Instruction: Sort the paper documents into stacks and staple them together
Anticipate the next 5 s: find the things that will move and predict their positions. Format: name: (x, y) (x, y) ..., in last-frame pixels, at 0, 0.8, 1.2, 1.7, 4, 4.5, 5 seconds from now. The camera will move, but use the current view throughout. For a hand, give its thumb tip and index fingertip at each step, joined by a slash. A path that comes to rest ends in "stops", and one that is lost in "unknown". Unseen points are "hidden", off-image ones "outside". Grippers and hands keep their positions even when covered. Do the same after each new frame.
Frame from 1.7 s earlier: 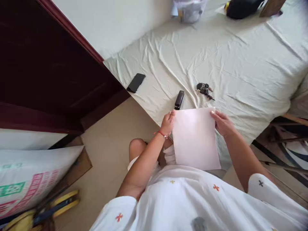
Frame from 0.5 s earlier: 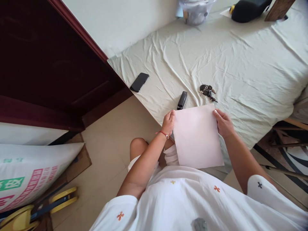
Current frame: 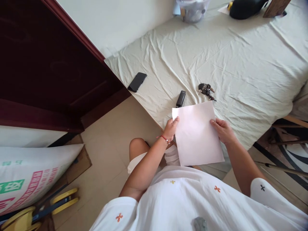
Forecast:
stack of white paper documents: (198, 135) (197, 135) (197, 134) (196, 135) (202, 141) (202, 141) (204, 136)
left hand: (180, 115)/(182, 119) (175, 110)/(175, 111) (176, 109)/(174, 109) (175, 108)/(175, 108) unknown
right hand: (209, 121)/(207, 123) (207, 121)/(207, 123) (207, 120)/(207, 122) (209, 121)/(207, 123) (215, 129)/(214, 131) (215, 129)/(214, 131) (219, 125)/(215, 123)

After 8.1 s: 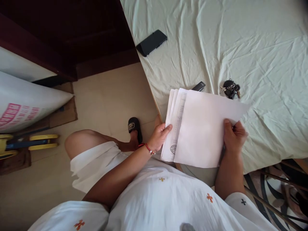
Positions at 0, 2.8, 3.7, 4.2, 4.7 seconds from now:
stack of white paper documents: (200, 128) (197, 129) (198, 127) (188, 127) (196, 128)
right hand: (226, 120)/(226, 125) (216, 121)/(220, 116) (243, 121)/(240, 119) unknown

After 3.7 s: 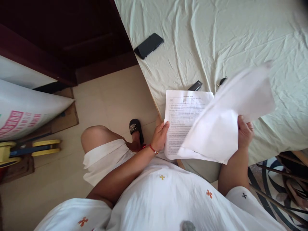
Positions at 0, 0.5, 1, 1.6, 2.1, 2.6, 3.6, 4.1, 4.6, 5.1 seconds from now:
stack of white paper documents: (197, 124) (188, 125) (195, 126) (198, 124) (198, 124) (198, 123) (197, 125) (197, 125) (201, 125) (201, 127)
left hand: (170, 122)/(175, 122) (172, 125)/(175, 124) (175, 126)/(176, 125) (172, 126)/(176, 126) (172, 126)/(175, 127) (171, 126)/(172, 132) (171, 126)/(173, 132) (172, 125)/(172, 132) (172, 125)/(176, 126) (172, 125)/(176, 127)

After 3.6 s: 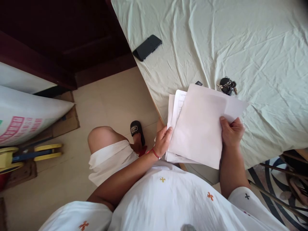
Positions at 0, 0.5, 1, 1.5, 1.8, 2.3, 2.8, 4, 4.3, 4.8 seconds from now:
stack of white paper documents: (199, 126) (198, 126) (202, 125) (202, 128) (197, 128) (196, 128) (194, 129) (192, 132) stops
left hand: (172, 127)/(174, 133) (173, 127)/(173, 134) (173, 127)/(177, 128) (173, 127)/(177, 129) (172, 127)/(174, 133) (173, 128)/(173, 135) (174, 127)/(174, 133) (175, 128)/(177, 133) (174, 128)/(174, 129) (174, 129)/(175, 130)
right hand: (221, 117)/(223, 119) (220, 118)/(222, 119) (238, 117)/(238, 118) (226, 118)/(227, 117) (217, 119)/(216, 118) (215, 119)/(215, 119) (213, 119)/(217, 114) (187, 92)/(184, 94) (186, 94)/(183, 96) (183, 97)/(178, 99)

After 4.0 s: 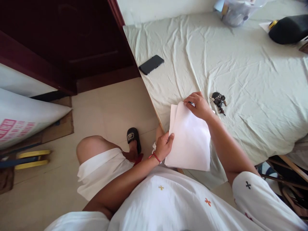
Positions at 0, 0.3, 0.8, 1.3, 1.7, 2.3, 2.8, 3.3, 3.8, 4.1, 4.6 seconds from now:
stack of white paper documents: (190, 137) (190, 137) (189, 139) (188, 139) (189, 140) (191, 145) (193, 145) stops
left hand: (174, 133)/(175, 139) (173, 134)/(173, 134) (173, 135)/(173, 136) (173, 135)/(174, 130) (174, 139)/(175, 133) (187, 127)/(186, 125) (187, 126)/(184, 133) (189, 126)/(186, 132) (190, 127)/(181, 135) stops
right hand: (185, 102)/(183, 104) (184, 104)/(182, 106) (181, 107)/(177, 108) (178, 107)/(176, 110) (181, 109)/(177, 107) (194, 115)/(189, 116) (192, 118)/(188, 115) (194, 116)/(191, 117) (191, 117)/(184, 112) (190, 118)/(185, 118) (187, 119)/(180, 117)

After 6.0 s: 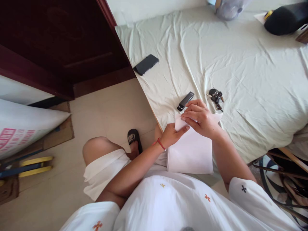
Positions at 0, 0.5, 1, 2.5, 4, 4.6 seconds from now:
stack of white paper documents: (192, 144) (189, 132) (217, 115) (188, 139) (181, 144) (179, 145)
left hand: (189, 126)/(183, 132) (177, 120)/(179, 118) (185, 116)/(183, 108) (163, 131)/(168, 131) (178, 119)/(180, 122) (179, 119)/(177, 124)
right hand: (184, 118)/(179, 119) (211, 133)/(207, 122) (211, 128)/(214, 124) (204, 146)/(202, 153) (185, 115)/(181, 106) (175, 109)/(172, 112)

